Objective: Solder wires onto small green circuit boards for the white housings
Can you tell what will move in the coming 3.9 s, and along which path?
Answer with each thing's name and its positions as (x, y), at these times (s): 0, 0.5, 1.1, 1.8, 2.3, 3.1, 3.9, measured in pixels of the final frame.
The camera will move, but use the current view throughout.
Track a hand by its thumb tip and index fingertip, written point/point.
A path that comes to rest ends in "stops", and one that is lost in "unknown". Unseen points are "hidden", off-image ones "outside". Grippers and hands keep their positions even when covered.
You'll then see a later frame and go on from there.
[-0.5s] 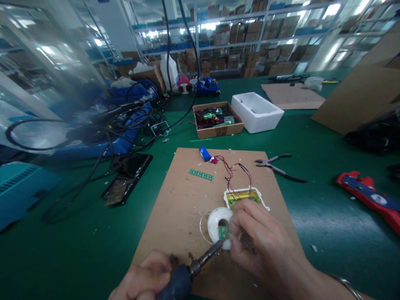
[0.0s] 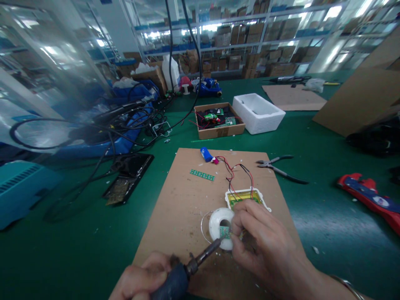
small green circuit board: (224, 232) (224, 233) (232, 237) (232, 236) (227, 236) stops

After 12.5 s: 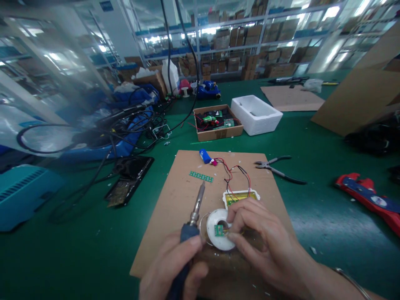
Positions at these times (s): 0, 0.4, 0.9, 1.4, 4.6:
blue-handled soldering iron: (188, 238) (207, 229) (210, 225) (201, 230) hidden
small green circuit board: (219, 230) (226, 237) (228, 234) (222, 235) (224, 239)
left hand: (205, 251)/(207, 237) (213, 240)/(221, 232) (221, 237)/(225, 233) (211, 241)/(214, 232) unknown

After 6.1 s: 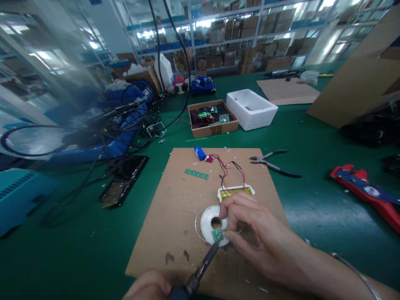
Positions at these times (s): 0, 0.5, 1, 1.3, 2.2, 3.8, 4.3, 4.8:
right hand: (233, 229)/(234, 240) (230, 229)/(231, 237) (228, 232)/(231, 240) (229, 235)/(232, 243) (230, 233)/(230, 239) (231, 233)/(237, 251) (230, 234)/(236, 250) (227, 232)/(233, 241)

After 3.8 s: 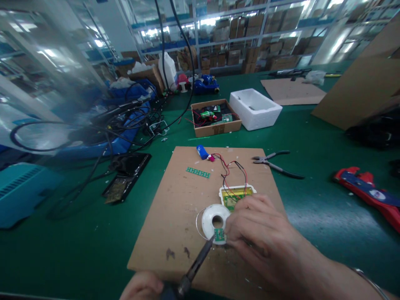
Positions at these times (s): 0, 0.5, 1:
right hand: (233, 232)/(238, 249) (232, 233)/(237, 249) (228, 231)/(234, 240)

